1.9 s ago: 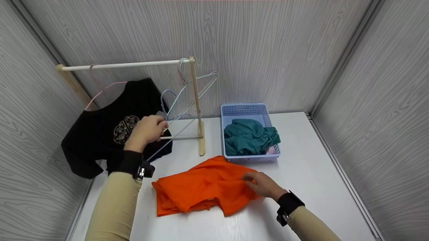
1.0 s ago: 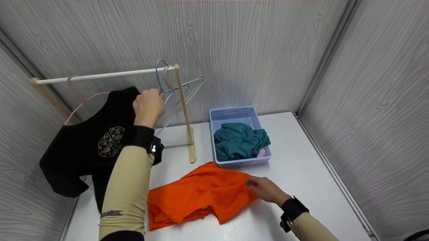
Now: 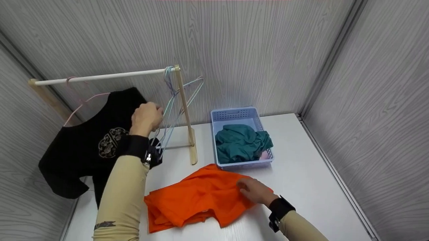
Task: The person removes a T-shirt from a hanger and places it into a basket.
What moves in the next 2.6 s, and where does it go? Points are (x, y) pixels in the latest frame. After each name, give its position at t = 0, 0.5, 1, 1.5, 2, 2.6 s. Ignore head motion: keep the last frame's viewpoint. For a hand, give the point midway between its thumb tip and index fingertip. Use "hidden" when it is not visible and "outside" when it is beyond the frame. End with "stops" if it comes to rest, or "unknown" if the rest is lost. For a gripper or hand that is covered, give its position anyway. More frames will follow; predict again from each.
orange T-shirt: (203, 196) (202, 197) (203, 201) (214, 202) (233, 180) (243, 112)
left hand: (158, 108) (146, 141) (153, 174) (162, 180) (163, 179) (158, 183)
right hand: (235, 184) (208, 191) (210, 199) (221, 193) (237, 155) (253, 97)

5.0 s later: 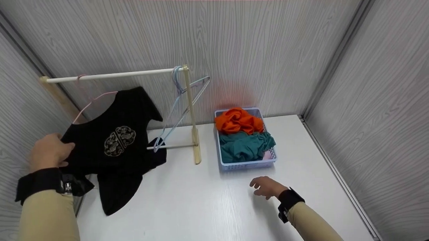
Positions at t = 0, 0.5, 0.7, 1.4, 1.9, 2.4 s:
black T-shirt with emblem: (114, 145) (119, 144) (122, 144) (120, 144) (120, 163) hidden
pink hanger: (94, 102) (97, 103) (99, 103) (99, 95) (108, 127) hidden
left hand: (64, 137) (73, 146) (79, 138) (76, 124) (71, 150) unknown
right hand: (250, 187) (252, 190) (250, 189) (247, 192) (243, 193) unknown

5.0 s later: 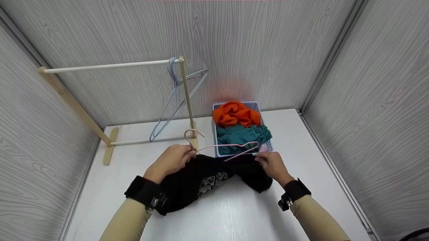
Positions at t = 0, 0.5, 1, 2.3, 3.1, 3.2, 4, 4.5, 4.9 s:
black T-shirt with emblem: (212, 175) (210, 181) (211, 181) (213, 181) (203, 187) stops
pink hanger: (201, 151) (217, 146) (225, 139) (202, 131) (154, 152) (146, 154) (141, 98) (160, 87) (167, 94)
left hand: (192, 152) (208, 145) (218, 137) (196, 124) (148, 148) (140, 151) (137, 90) (155, 79) (157, 88)
right hand: (252, 155) (230, 163) (218, 178) (199, 192) (229, 187) (231, 185) (237, 179) (239, 183) (237, 184)

